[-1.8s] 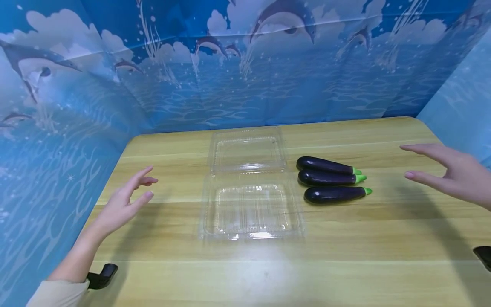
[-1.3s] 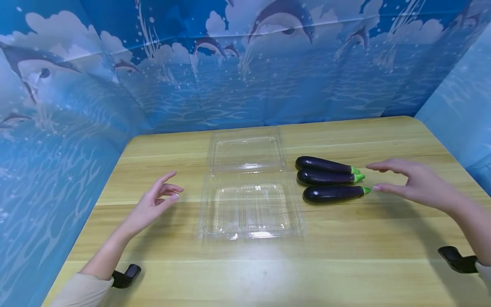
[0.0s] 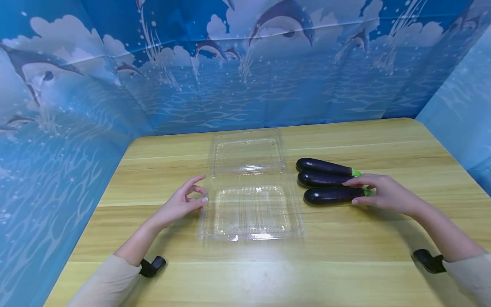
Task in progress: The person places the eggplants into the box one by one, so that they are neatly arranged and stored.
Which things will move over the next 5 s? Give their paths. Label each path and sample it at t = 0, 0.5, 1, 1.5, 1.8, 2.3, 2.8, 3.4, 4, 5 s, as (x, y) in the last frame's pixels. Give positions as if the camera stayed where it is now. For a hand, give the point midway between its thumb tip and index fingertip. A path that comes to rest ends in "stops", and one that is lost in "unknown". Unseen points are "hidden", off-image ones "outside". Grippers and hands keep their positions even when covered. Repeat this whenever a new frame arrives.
dark purple eggplant with green stem: (334, 195) (334, 196) (331, 198) (329, 194) (329, 192) (327, 185) (321, 178) (302, 176) (277, 177) (249, 186)
right hand: (355, 194) (352, 196) (349, 199) (348, 196) (348, 194) (348, 187) (343, 180) (322, 176) (296, 177) (265, 185)

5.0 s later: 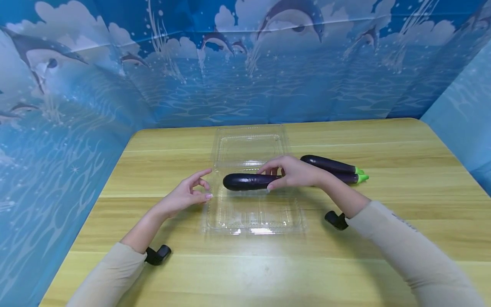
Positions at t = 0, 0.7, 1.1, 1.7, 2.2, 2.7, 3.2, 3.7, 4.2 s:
dark purple eggplant with green stem: (253, 182) (244, 187) stops
right hand: (269, 181) (259, 187) (258, 189) (260, 191) (260, 191) (261, 187) (275, 176) (301, 170) (330, 171)

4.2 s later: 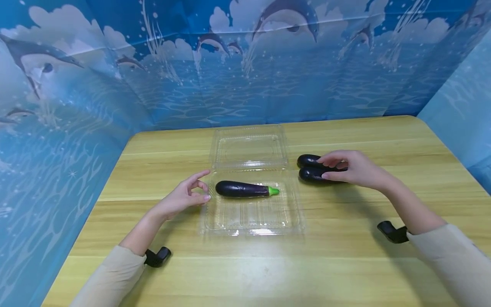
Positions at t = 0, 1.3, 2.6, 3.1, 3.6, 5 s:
right hand: (328, 170) (349, 176) (342, 186) (341, 186) (342, 185) (339, 177)

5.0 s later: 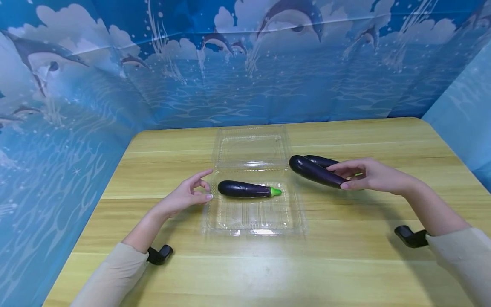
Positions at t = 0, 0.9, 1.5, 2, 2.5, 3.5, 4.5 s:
dark purple eggplant with green stem: (319, 174) (299, 175) (277, 179) (263, 185) (254, 193) (248, 203) (248, 203)
right hand: (342, 178) (322, 178) (300, 182) (286, 187) (276, 193) (268, 202) (267, 202)

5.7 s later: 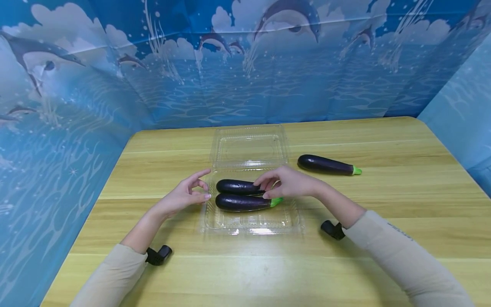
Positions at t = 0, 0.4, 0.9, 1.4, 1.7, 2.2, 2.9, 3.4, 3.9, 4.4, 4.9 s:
right hand: (267, 192) (273, 185) (287, 177) (307, 170) (318, 167) (336, 162) (354, 156) (355, 158) (352, 159) (346, 163) (343, 165)

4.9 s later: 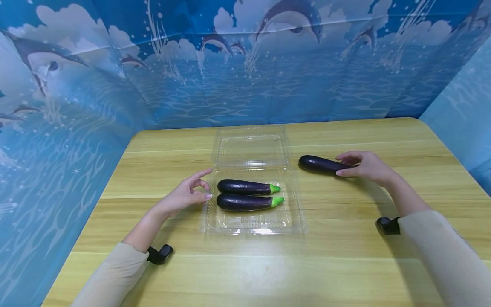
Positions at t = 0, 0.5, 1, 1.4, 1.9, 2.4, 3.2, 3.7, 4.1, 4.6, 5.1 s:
dark purple eggplant with green stem: (327, 166) (327, 166) (326, 166) (323, 167) (322, 168) (324, 167) (322, 173) (317, 173) (307, 175) (295, 180) (280, 187)
right hand: (344, 166) (343, 167) (342, 167) (341, 166) (341, 167) (343, 167) (344, 170) (341, 171) (334, 173) (320, 178) (302, 187)

